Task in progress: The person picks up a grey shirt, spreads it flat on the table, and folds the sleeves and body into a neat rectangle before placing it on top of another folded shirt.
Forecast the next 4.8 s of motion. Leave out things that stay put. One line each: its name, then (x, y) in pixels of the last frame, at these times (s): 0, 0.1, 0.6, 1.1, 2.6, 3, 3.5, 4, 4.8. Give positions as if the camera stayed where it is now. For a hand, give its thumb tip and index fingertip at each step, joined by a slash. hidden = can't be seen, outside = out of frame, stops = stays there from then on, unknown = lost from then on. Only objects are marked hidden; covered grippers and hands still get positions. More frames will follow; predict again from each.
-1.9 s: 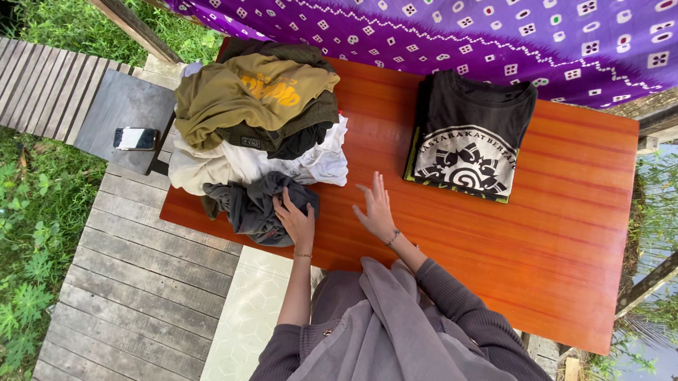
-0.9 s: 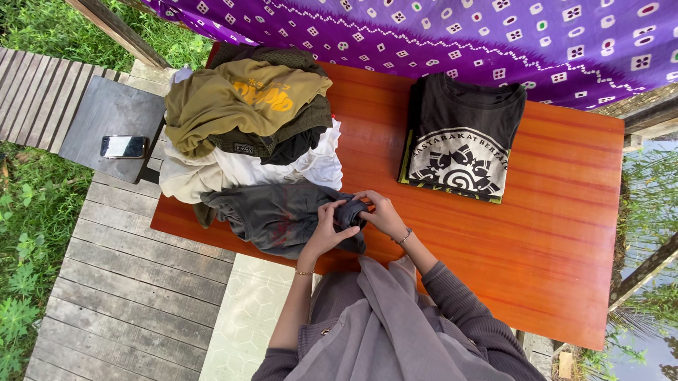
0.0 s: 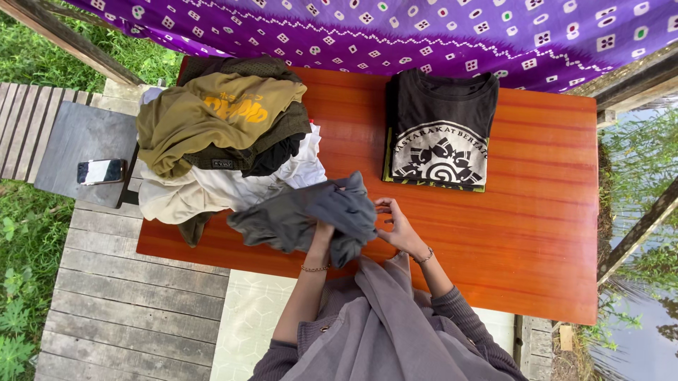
grey t-shirt: (307, 217) (325, 215) (335, 194) (382, 195) (350, 176) (350, 182) (362, 203) (348, 193) (362, 199)
left hand: (346, 207)/(348, 193) (347, 206)/(350, 192) (306, 169)/(309, 155) (278, 175)/(280, 160) (410, 219)/(410, 200) (385, 205)/(393, 207) (332, 180)/(338, 175) (388, 215)/(387, 169) (385, 181)/(394, 178)
right hand: (373, 231)/(376, 202) (372, 237)/(374, 202) (416, 207)/(410, 195) (550, 180)/(555, 177) (418, 210)/(412, 211) (410, 216)/(411, 191) (424, 199)/(425, 201) (413, 186)/(407, 191) (390, 202)/(394, 186)

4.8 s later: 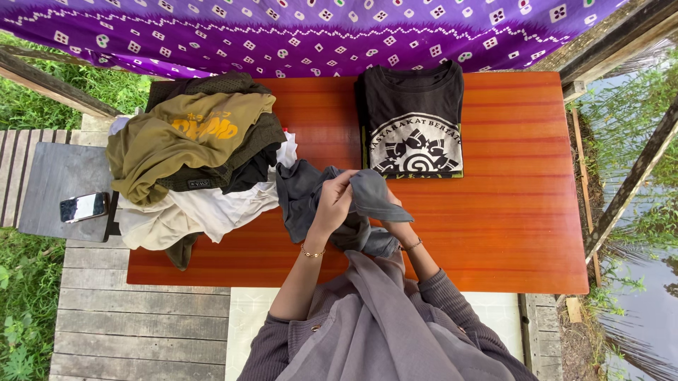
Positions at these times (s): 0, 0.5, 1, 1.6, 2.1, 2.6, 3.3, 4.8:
grey t-shirt: (339, 203) (341, 204) (341, 207) (348, 207) (325, 215) (335, 186) (364, 202) (388, 147)
left hand: (357, 183)/(366, 178) (351, 187)/(355, 176) (374, 207)/(374, 200) (355, 182)/(360, 170) (322, 197)/(328, 190) (260, 167)/(265, 162) (249, 191)/(254, 186) (223, 186)/(232, 191)
right hand: (370, 202)/(372, 186) (383, 190)/(380, 184) (383, 192)/(385, 192) (366, 215)/(369, 204) (361, 214)/(364, 199) (429, 161)/(430, 161) (490, 195)/(488, 183) (542, 167)/(544, 160)

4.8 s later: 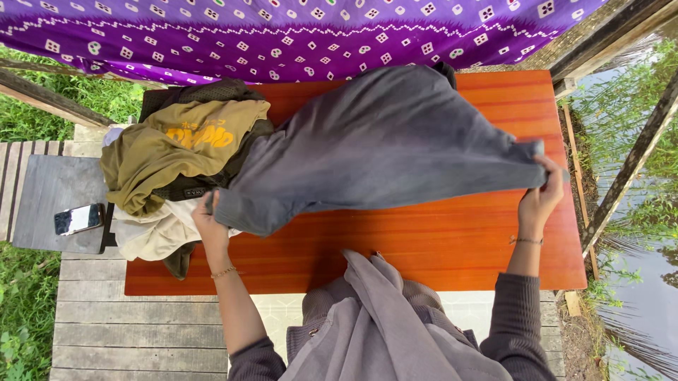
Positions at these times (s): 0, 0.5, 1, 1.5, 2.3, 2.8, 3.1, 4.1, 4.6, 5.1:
grey t-shirt: (381, 148) (381, 155) (376, 187) (379, 172) (377, 172) (377, 169) (377, 169) (382, 156) (378, 168) (393, 130)
left hand: (217, 192)/(226, 197) (207, 207)/(216, 226) (250, 238)/(261, 239) (263, 168)/(264, 165) (261, 219)/(255, 220) (245, 207)/(244, 208) (245, 207)/(243, 209) (222, 193)/(221, 198) (249, 207)/(245, 216) (183, 157)/(191, 163)
right hand: (535, 164)/(537, 158) (562, 194)/(555, 191) (544, 228)/(535, 225) (505, 172)/(509, 163) (476, 208)/(491, 209) (479, 209)/(490, 215) (481, 206)/(489, 207) (553, 164)/(558, 169) (516, 170)/(514, 171) (610, 111)/(606, 115)

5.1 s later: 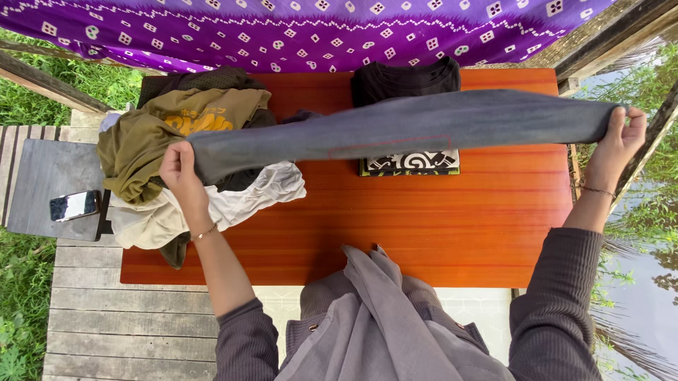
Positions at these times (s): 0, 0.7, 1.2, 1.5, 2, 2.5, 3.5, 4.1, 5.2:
grey t-shirt: (397, 125) (388, 174) (387, 176) (386, 177) (391, 182) (392, 183) (395, 182) stops
left hand: (186, 145)/(194, 152) (255, 212)/(258, 214) (258, 216)/(256, 220) (256, 219)/(253, 222) (262, 234)/(261, 236) (264, 205)/(264, 201) (285, 167)/(297, 177) (291, 164)/(294, 168) (292, 208)/(280, 197)
right hand: (616, 113)/(612, 116) (524, 190)/(528, 203) (510, 199)/(507, 205) (521, 204)/(518, 208) (522, 218)/(521, 221) (499, 193)/(518, 184) (323, 169)/(324, 158) (336, 162)/(333, 154) (333, 204)/(330, 197)

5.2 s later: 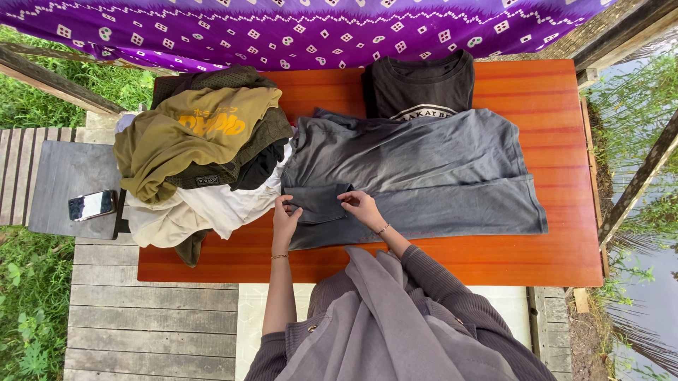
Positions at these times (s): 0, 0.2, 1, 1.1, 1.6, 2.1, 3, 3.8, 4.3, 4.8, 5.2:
left hand: (302, 208)/(290, 198) (303, 211)/(296, 191) (303, 222)/(290, 192) (303, 222)/(290, 193) (303, 220)/(288, 213) (309, 224)/(310, 215) (294, 212)/(292, 200) (282, 232)/(275, 231) (279, 217)/(267, 213) (290, 194)/(286, 186) (312, 181)/(310, 173)
right hand: (343, 204)/(339, 197) (341, 207)/(339, 192) (352, 204)/(351, 181) (353, 204)/(351, 182) (351, 210)/(356, 204) (361, 200)/(364, 197) (354, 185)/(351, 180) (498, 216)/(502, 211) (517, 213)/(536, 210) (508, 185)/(500, 170) (510, 181)/(507, 175)

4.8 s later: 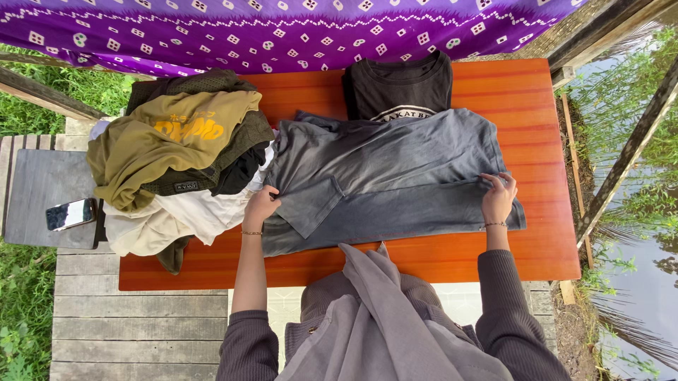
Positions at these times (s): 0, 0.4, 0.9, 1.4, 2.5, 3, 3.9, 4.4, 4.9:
left hand: (278, 201)/(274, 192) (301, 187)/(298, 179) (324, 185)/(323, 177) (266, 233)/(251, 229) (274, 223)/(262, 213) (319, 214)/(308, 196) (319, 215)/(307, 197) (306, 162)/(293, 150) (301, 145)/(294, 151)
right hand: (493, 186)/(485, 171) (496, 181)/(492, 176) (497, 181)/(503, 175) (516, 212)/(531, 206) (487, 208)/(514, 199) (468, 200)/(494, 188) (500, 180)/(515, 182) (466, 142)/(479, 134) (408, 147)/(409, 132)

